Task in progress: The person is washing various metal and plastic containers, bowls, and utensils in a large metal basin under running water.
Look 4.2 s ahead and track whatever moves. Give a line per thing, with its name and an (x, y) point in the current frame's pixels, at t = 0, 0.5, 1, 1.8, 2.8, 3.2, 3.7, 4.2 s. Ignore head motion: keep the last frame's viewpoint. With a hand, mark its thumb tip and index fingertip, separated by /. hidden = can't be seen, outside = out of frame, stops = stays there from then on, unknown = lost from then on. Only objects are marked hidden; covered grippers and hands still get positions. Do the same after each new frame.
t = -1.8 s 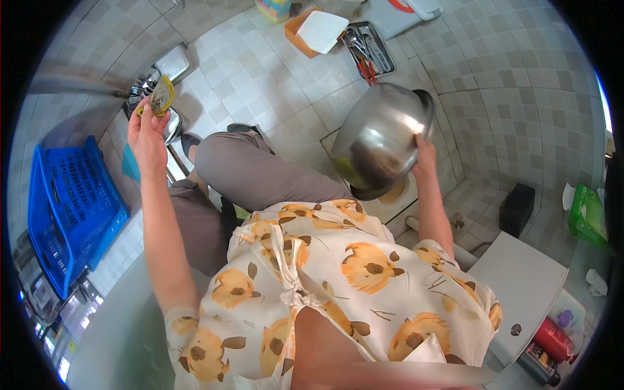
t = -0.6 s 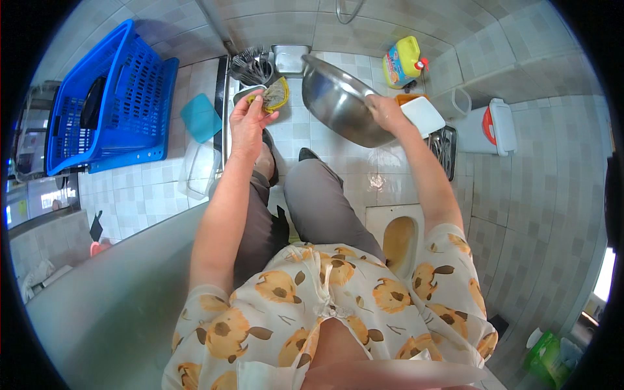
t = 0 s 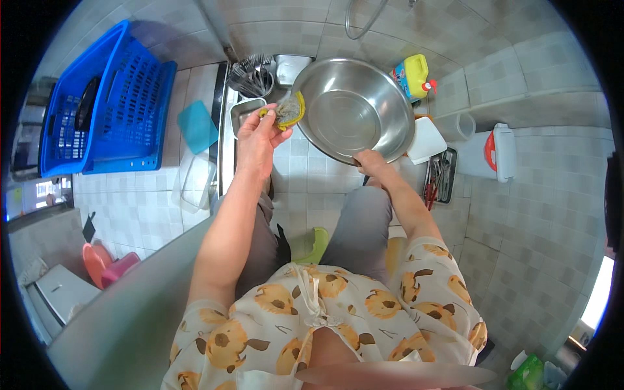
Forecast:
yellow scouring sponge: (288, 110) (356, 111) (369, 124) (373, 112) (385, 77) (374, 85) (315, 129) (391, 131)
left hand: (271, 110)/(277, 106) (344, 105)/(348, 103) (359, 109)/(356, 88) outside (293, 85)/(290, 73) (303, 88)/(301, 80) (293, 92)/(289, 85) (297, 93)/(288, 85)
right hand: (360, 167)/(357, 163) (337, 146)/(338, 144) (378, 120)/(374, 122) (380, 110)/(378, 106) (382, 72)/(384, 67) (377, 84)/(379, 81) (320, 144)/(311, 137) (383, 139)/(389, 133)

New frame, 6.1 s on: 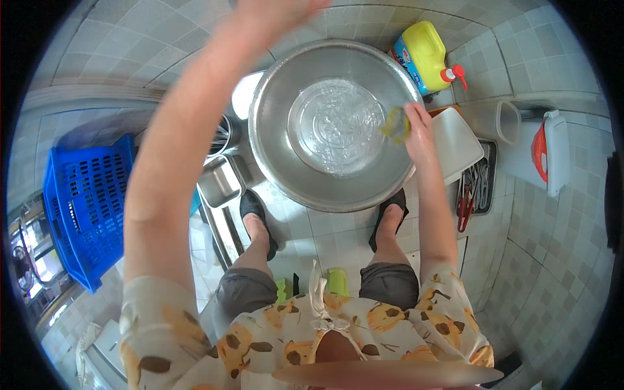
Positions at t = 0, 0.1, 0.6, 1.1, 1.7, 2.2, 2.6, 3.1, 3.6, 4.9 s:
large round steel basin: (336, 126) (350, 127) (346, 141) (360, 141) (368, 161) (358, 151) (346, 141) (335, 131) stops
yellow scouring sponge: (396, 125) (424, 154) (438, 190) (423, 112) (397, 115) (416, 189) (419, 209) (417, 176) (441, 133) hidden
right hand: (410, 110)/(406, 112) (427, 131)/(425, 132) (432, 164)/(430, 158) (399, 66)/(406, 79) (351, 57)/(374, 76) (451, 168)/(449, 173) (421, 186)/(417, 184) (410, 179)/(418, 169) (445, 107)/(438, 117) (433, 147)/(429, 142)

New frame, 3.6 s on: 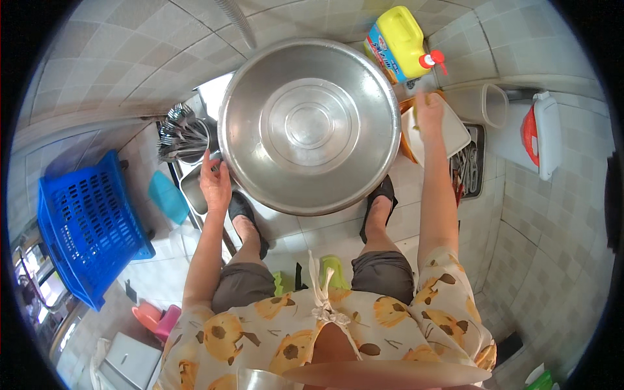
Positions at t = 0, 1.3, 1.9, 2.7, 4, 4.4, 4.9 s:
white plastic tray: (444, 132) (444, 132) (444, 132) (440, 132) (338, 123) (290, 138) (290, 138)
orange plastic container with a red lid inside: (408, 127) (408, 127) (408, 127) (408, 127) (408, 127) (408, 127) (449, 173)
left hand: (220, 167)/(205, 153) (208, 161)/(199, 148) unknown
right hand: (417, 91)/(412, 101) (406, 134)/(403, 129) (350, 156)/(346, 148) (419, 145)/(415, 143) (381, 131)/(385, 124) (429, 172)/(434, 173) (448, 199)/(449, 192)

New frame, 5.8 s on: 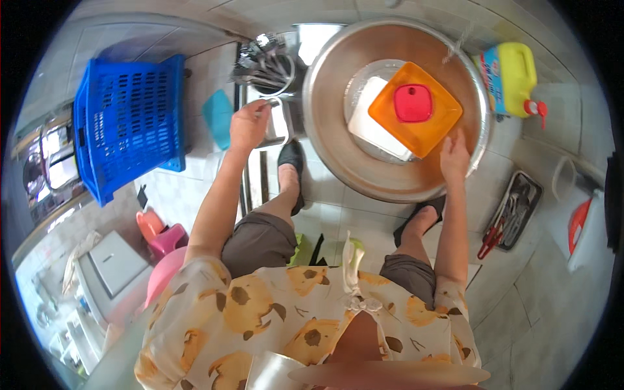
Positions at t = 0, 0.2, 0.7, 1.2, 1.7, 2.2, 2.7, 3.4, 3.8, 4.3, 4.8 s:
orange plastic container with a red lid inside: (414, 108) (409, 94) stops
square steel container: (273, 122) (257, 127) (263, 126) (267, 145) (367, 148) (370, 141) (369, 144) (371, 140) (335, 68) (344, 76) (343, 97)
square steel container: hidden hidden hidden hidden hidden hidden hidden hidden (367, 134) (376, 147) (401, 162)
left hand: (269, 110)/(266, 105) (242, 128)/(234, 127) (251, 139)/(248, 142) (247, 144)/(250, 143) (336, 139)/(335, 134) (336, 135)/(336, 126) (334, 138)/(339, 123) (333, 127)/(342, 113) (298, 82)/(304, 70) (307, 84)/(306, 72) (315, 113)/(318, 101)
right hand: (448, 138)/(455, 129) (434, 140)/(436, 132) (408, 143)/(408, 137) (367, 156)/(361, 144) (400, 155)/(395, 140) (388, 146)/(394, 140) (398, 144)/(402, 143) (397, 146)/(400, 150) (393, 140)/(397, 154) (403, 147)/(409, 139) (432, 155)/(437, 147)

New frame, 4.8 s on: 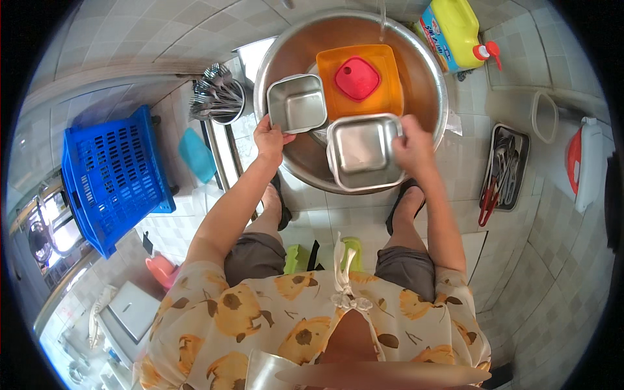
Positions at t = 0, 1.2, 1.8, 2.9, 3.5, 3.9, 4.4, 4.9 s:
square steel container: (366, 151) (371, 89) stops
bunch of steel forks: (215, 95) (215, 95) (220, 99) (224, 111) (217, 105) (217, 102) (215, 86) (252, 53)
round steel utensil pot: (225, 102) (225, 102) (226, 106) (217, 126) stops
left hand: (277, 125)/(278, 113) (230, 144)/(232, 144) (230, 119)/(230, 112) (238, 122)/(224, 112) (240, 123)/(218, 106) (233, 114)/(225, 99) (229, 102)/(217, 83) (260, 57)/(249, 48)
right hand: (398, 135)/(401, 125) (391, 115)/(389, 107) (356, 125)/(353, 122) (248, 103)/(258, 98) (229, 122)/(228, 90) (217, 125)/(224, 93) (206, 91)/(218, 83) (277, 32)/(256, 40)

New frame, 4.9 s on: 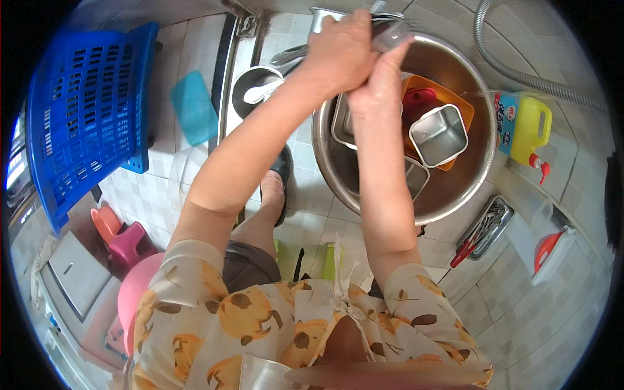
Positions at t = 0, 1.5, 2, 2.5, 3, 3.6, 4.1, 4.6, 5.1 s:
bunch of steel forks: (366, 37) (408, 81) (389, 80) (408, 76) (404, 76) (402, 72) (395, 74) stops
left hand: (372, 49)/(360, 28) (357, 83)/(354, 73) (364, 108)/(362, 100) (390, 70)/(385, 65) (256, 74)/(248, 67) (243, 109)/(239, 109) (235, 111)/(229, 109) (227, 108)/(222, 104) (216, 90)/(209, 92)
right hand: (414, 41)/(370, 23) (419, 88)/(416, 90) (362, 103)/(358, 99) (395, 80)/(388, 75) (398, 72)/(389, 74) (392, 73)/(385, 74) (291, 113)/(294, 109) (279, 94)/(282, 84) (310, 78)/(316, 74)

